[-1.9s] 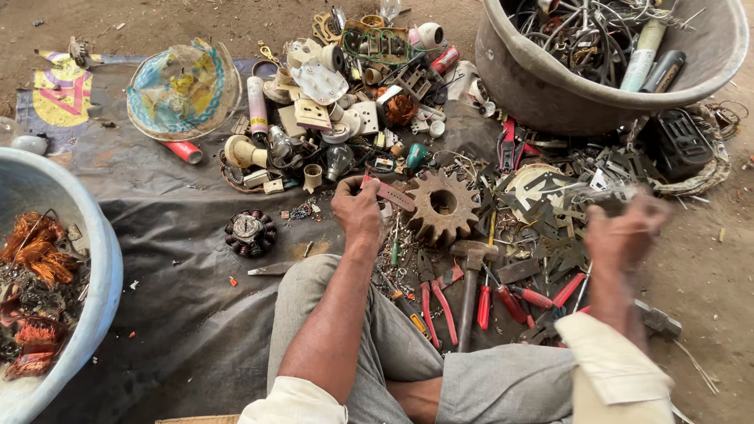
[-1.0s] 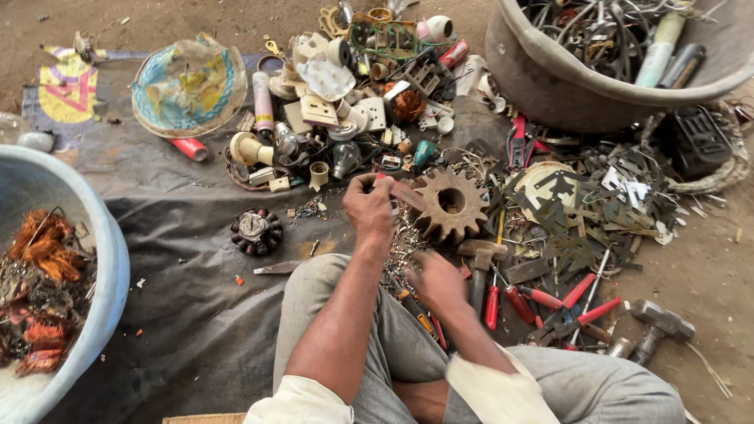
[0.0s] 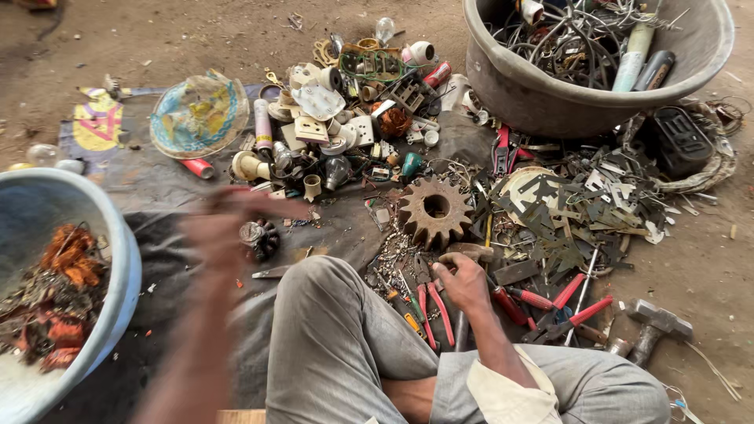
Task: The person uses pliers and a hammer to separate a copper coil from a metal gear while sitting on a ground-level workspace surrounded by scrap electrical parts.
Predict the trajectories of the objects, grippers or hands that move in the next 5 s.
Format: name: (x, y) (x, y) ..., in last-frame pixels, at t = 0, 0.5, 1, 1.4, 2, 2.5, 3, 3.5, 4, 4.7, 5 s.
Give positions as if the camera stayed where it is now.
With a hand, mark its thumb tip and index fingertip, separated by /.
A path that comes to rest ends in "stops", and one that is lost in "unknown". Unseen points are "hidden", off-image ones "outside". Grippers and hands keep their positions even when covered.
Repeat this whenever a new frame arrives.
left hand: (258, 196)/(256, 193) (94, 289)/(83, 277) (423, 262)/(422, 252) (444, 287)/(447, 288) (229, 339)/(219, 331) outside/(243, 403) outside/(259, 400) (236, 417)/(231, 395) (305, 215)/(309, 209) (359, 202)/(359, 203) (359, 199)/(362, 203)
right hand: (437, 266)/(441, 260) (450, 260)/(451, 252) (464, 279)/(463, 273) (450, 298)/(456, 283) (428, 292)/(436, 278) (396, 254)/(398, 244) (306, 277)/(308, 285) (325, 310)/(336, 305) (366, 329)/(395, 335) (388, 127)/(400, 108) (382, 132)/(400, 112)

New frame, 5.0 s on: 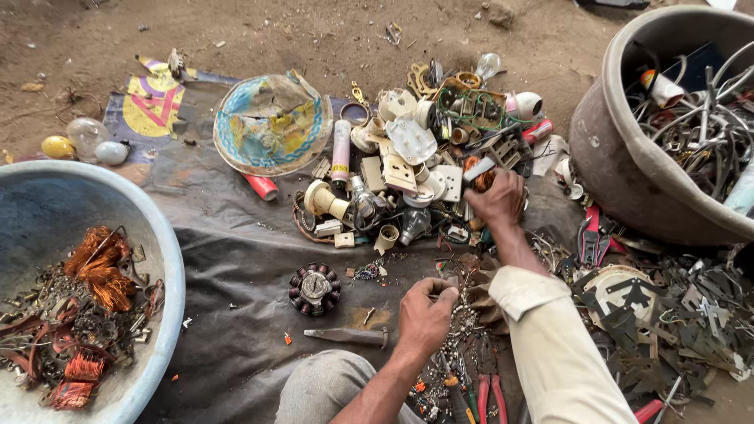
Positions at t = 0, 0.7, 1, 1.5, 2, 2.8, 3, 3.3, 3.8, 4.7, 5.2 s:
copper wire coil on metal core: (479, 174) outside outside outside (474, 373) (491, 369) (503, 379) (498, 390) outside outside outside
large red-handled cutting pliers: (646, 413) (646, 413) (646, 413) (646, 413) (646, 413) (646, 413) outside outside outside outside (538, 389)
left hand: (452, 288)/(450, 288) (476, 325)/(480, 331) (482, 353)/(485, 357) (470, 336)/(473, 341) (421, 282)/(410, 278) (421, 278)/(414, 276) (431, 286)/(427, 283) (435, 288)/(430, 286) (462, 310)/(461, 296) (482, 335)/(472, 317) outside
right hand: (472, 192)/(497, 174) (481, 405)/(519, 353) outside/(493, 399) (516, 381)/(523, 372) (456, 422)/(465, 407) outside/(635, 414) outside outside outside outside outside

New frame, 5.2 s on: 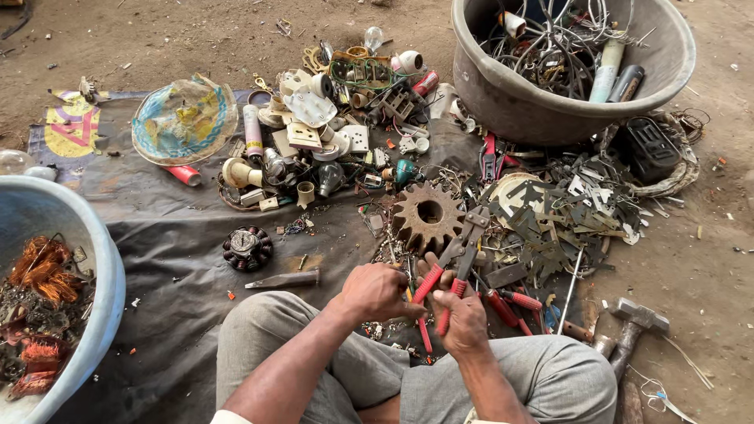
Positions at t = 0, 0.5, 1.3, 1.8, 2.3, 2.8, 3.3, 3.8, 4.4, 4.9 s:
copper wire coil on metal core: (395, 283) (378, 298) (379, 253) (393, 255) (394, 256) (391, 252) (380, 247) (385, 250) (388, 254) (389, 255)
large red-handled cutting pliers: (451, 274) (453, 269) (402, 328) (407, 314) (403, 322) (402, 306) (400, 300) (401, 308) (410, 324) (404, 327)
left hand: (424, 316)/(403, 301) (404, 273)/(394, 275) (382, 227)/(381, 227) (379, 225)/(380, 227) (377, 229)/(381, 228) (384, 235)/(375, 232) (361, 228)/(362, 236) (374, 230)/(371, 230) (394, 258)/(388, 241) (391, 259)/(386, 245)
right hand: (438, 297)/(443, 281) (447, 306)/(456, 291) (420, 365)/(409, 352) (413, 351)/(409, 344) (390, 327)/(385, 329) (382, 315)/(391, 336) (384, 314)/(393, 323) (386, 318)/(393, 321) (404, 340)/(399, 336) (388, 330)/(390, 346)

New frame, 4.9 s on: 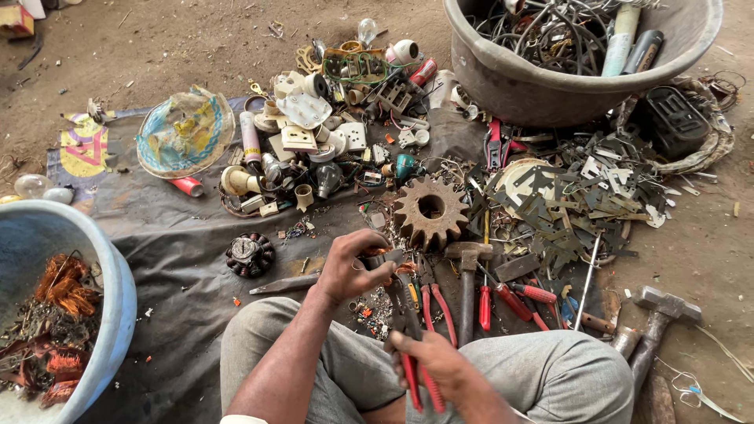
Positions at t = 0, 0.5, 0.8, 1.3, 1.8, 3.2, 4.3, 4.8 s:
copper wire coil on metal core: (388, 259) (393, 260) (393, 264) (387, 253) (390, 252) (384, 260) (378, 240) (394, 251)
large red-handled cutting pliers: (408, 331) (405, 309) (406, 314) (407, 317) (413, 317) (416, 314) (404, 315) (405, 311)
left hand: (390, 263)/(384, 249) (368, 243)/(371, 248) (365, 246)/(371, 248) (372, 236)/(370, 234) (388, 251)/(379, 241) (371, 233)/(373, 237) (359, 224)/(357, 224) (374, 236)/(369, 233)
right hand: (392, 335)/(396, 350) (381, 308)/(394, 321) (391, 307)/(401, 313) (393, 319)/(399, 319) (399, 324)/(404, 318) (410, 302)/(402, 311) (396, 339)/(392, 332) (397, 331)/(399, 321)

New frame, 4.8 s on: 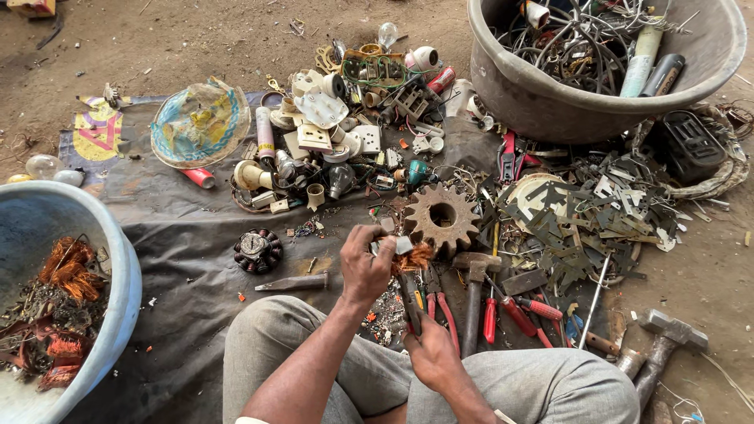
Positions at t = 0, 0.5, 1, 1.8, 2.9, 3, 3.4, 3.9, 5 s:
copper wire coil on metal core: (408, 254) (417, 258) (415, 255) (405, 262) (382, 249) (392, 253) (407, 279) (418, 269) (406, 271)
left hand: (389, 239)/(383, 235) (400, 244)/(396, 244) (395, 247)/(389, 246) (383, 243)/(388, 248) (361, 221)/(382, 227) (371, 224)/(392, 232) (407, 245)/(401, 252) (406, 248)/(411, 242) (397, 258)/(400, 256)
right hand: (405, 334)/(406, 325) (412, 340)/(408, 327) (414, 327)/(415, 317) (397, 312)/(408, 312) (422, 298)/(429, 281) (422, 294)/(437, 267) (417, 271)/(420, 259) (438, 260)/(432, 256) (423, 270)/(424, 257)

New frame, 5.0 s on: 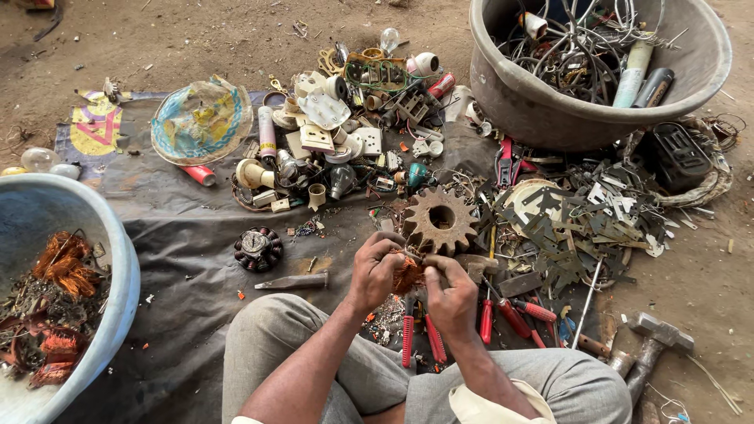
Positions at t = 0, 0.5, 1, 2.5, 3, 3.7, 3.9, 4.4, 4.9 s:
copper wire coil on metal core: (408, 270) (402, 275) (399, 269) (402, 258) (402, 265) (403, 274) (400, 279) (400, 277) (389, 258)
left hand: (399, 256)/(401, 255) (395, 254)/(397, 253) (388, 253)/(392, 253) (382, 240)/(386, 239) (385, 245)/(390, 242) (393, 250)/(400, 253) (398, 252)/(404, 255) (382, 245)/(393, 256) (391, 245)/(383, 246)
right hand: (424, 269)/(425, 256) (413, 277)/(416, 271) (406, 274)/(408, 265) (392, 295)/(403, 253) (406, 287)/(412, 266) (398, 291)/(399, 285) (408, 288)/(405, 285) (416, 273)/(415, 264) (410, 307)/(422, 289)

